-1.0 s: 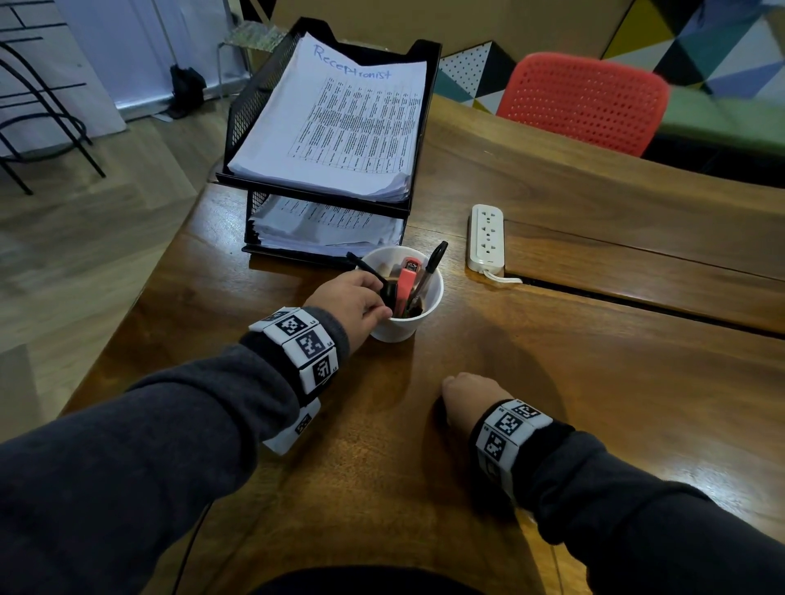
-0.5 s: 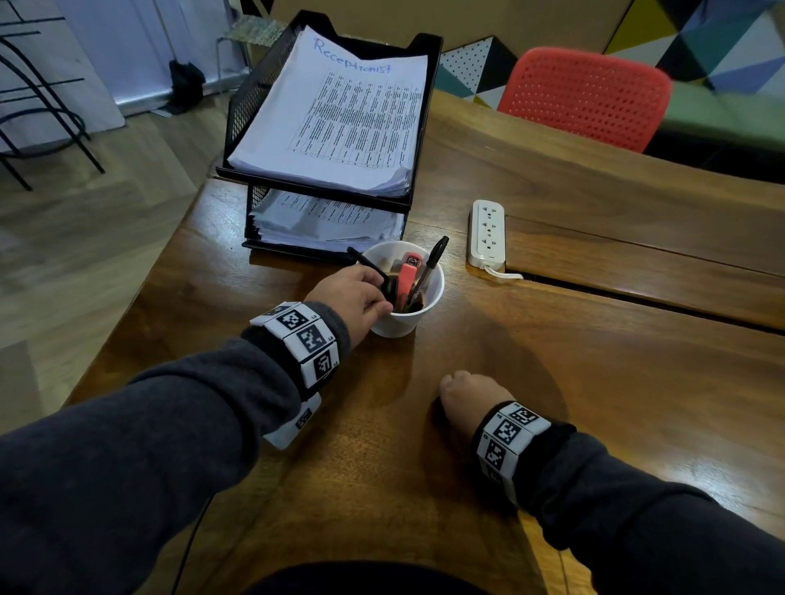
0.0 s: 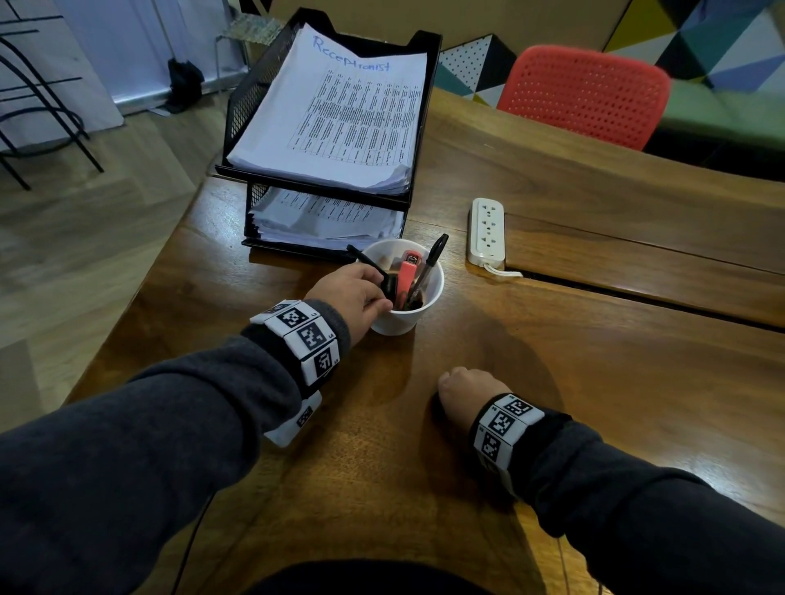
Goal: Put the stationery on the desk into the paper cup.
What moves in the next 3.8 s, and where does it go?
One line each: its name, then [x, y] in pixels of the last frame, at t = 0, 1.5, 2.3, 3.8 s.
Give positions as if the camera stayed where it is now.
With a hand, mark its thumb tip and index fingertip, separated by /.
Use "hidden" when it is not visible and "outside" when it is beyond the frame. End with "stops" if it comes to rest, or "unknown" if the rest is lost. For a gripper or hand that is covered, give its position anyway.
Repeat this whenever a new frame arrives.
white paper cup with stationery: [400, 287] [400, 287] [400, 287] [440, 197]
left hand: [390, 297]/[388, 293] [469, 383]/[463, 375] [360, 253]/[369, 224] [372, 253]/[372, 167]
right hand: [444, 393]/[445, 388] [491, 364]/[493, 363] [438, 305]/[436, 298] [465, 195]/[449, 192]

